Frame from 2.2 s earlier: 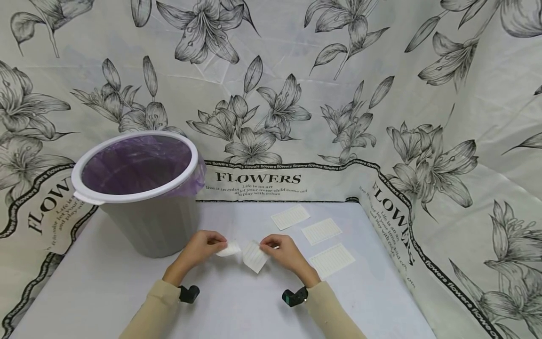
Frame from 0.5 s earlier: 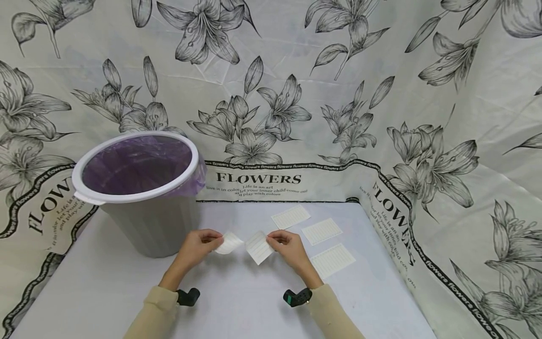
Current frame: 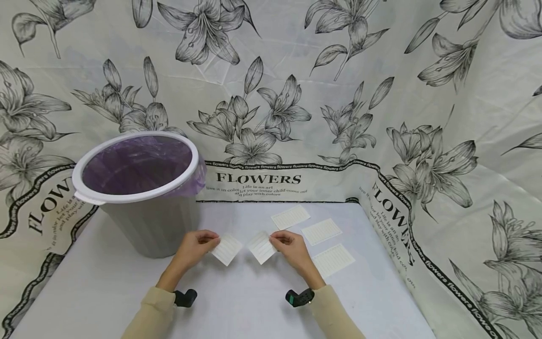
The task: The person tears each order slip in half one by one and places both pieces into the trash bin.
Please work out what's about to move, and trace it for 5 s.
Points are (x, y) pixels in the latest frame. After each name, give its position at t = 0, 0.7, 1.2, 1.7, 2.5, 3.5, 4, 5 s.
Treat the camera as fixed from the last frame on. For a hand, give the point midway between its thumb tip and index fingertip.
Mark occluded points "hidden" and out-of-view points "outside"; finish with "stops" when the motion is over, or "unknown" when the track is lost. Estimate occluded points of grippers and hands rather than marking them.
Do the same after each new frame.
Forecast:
white paper slip piece: (227, 249) (222, 246) (222, 226) (203, 203) (143, 175) (113, 168) (115, 166) (124, 161)
white paper slip piece: (262, 247) (263, 239) (255, 224) (235, 203) (200, 159) (172, 149) (171, 159) hidden
left hand: (228, 238) (225, 233) (225, 218) (202, 195) (139, 167) (111, 159) (114, 155) (124, 148)
right hand: (279, 238) (279, 229) (269, 214) (248, 191) (216, 149) (191, 140) (185, 149) (199, 147)

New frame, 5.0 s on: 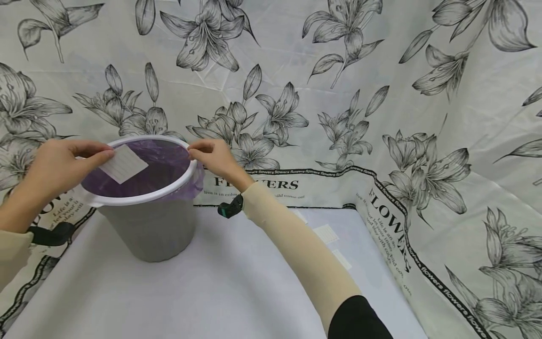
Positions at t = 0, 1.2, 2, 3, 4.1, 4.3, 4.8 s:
white order slip: (297, 218) (297, 218) (297, 218) (277, 220) (247, 245) (246, 248) (239, 256)
left hand: (123, 151) (189, 154) (239, 198) (252, 232) (248, 249) (247, 249) (247, 257)
right hand: (198, 151) (257, 170) (288, 208) (299, 221) (269, 251) (266, 255) (260, 252)

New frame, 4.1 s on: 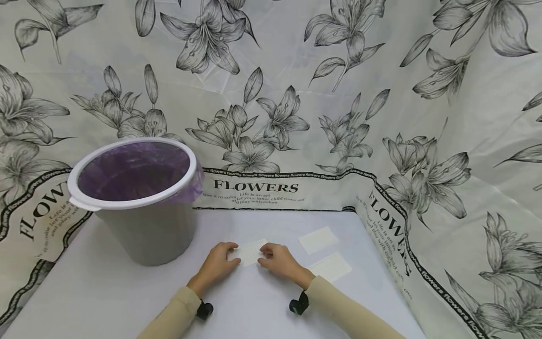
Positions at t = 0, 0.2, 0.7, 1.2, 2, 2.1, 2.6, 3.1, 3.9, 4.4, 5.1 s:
white order slip: (251, 252) (249, 254) (243, 264) (241, 267) (243, 269) (245, 270) (244, 274) (242, 273) (242, 277) (240, 282) (238, 277)
left hand: (248, 252) (247, 252) (246, 260) (247, 262) (246, 261) (246, 261) (246, 263) (247, 257) (249, 263) (248, 265) (244, 262)
right hand: (268, 254) (265, 258) (260, 255) (254, 257) (254, 257) (254, 258) (254, 260) (253, 259) (253, 263) (252, 266) (255, 263)

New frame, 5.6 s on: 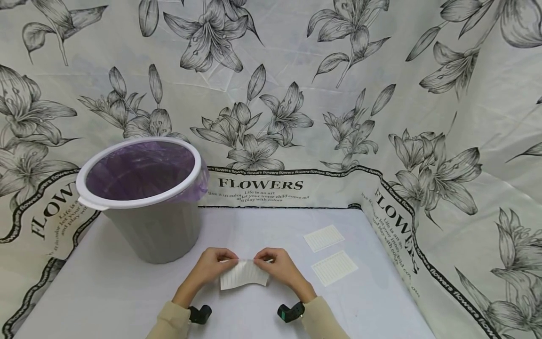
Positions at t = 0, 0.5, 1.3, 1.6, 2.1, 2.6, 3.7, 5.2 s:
white order slip: (245, 274) (244, 273) (245, 271) (245, 270) (249, 268) (254, 270) (259, 269) (262, 262)
white paper slip piece: hidden hidden hidden hidden hidden hidden (229, 261) (213, 264)
left hand: (247, 260) (246, 259) (245, 258) (244, 258) (243, 256) (241, 256) (237, 256) (225, 249)
right hand: (263, 260) (264, 259) (265, 260) (266, 259) (268, 258) (269, 257) (273, 256) (275, 249)

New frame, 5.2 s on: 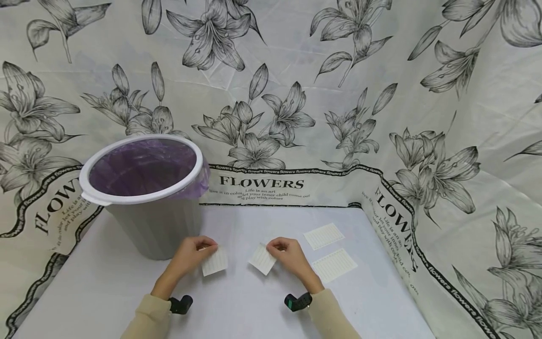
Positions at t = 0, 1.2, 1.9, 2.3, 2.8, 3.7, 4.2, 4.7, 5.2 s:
white order slip: (263, 259) (250, 241) (243, 228) (237, 219) (225, 202) (192, 169) (178, 158) (172, 162) (174, 166)
white paper slip piece: (214, 261) (208, 241) (199, 227) (192, 213) (184, 197) (151, 179) (136, 170) (124, 165) (120, 162)
left hand: (226, 246) (222, 228) (217, 215) (211, 202) (202, 187) (167, 167) (152, 159) (139, 152) (135, 147)
right hand: (276, 246) (263, 228) (255, 216) (249, 206) (237, 189) (202, 156) (188, 147) (181, 151) (183, 155)

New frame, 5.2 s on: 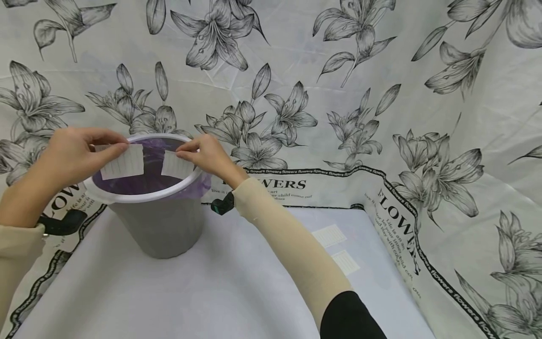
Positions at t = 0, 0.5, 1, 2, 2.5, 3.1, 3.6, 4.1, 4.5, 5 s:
white paper slip piece: (124, 161) (122, 161) (135, 161) hidden hidden hidden hidden hidden hidden hidden
left hand: (138, 146) (136, 143) (151, 145) (212, 175) (250, 206) (270, 232) (274, 233) (274, 236) (279, 240) (276, 241)
right hand: (186, 154) (194, 153) (216, 155) (246, 195) (275, 217) (306, 231) (323, 230) (338, 229) (337, 230) (333, 234)

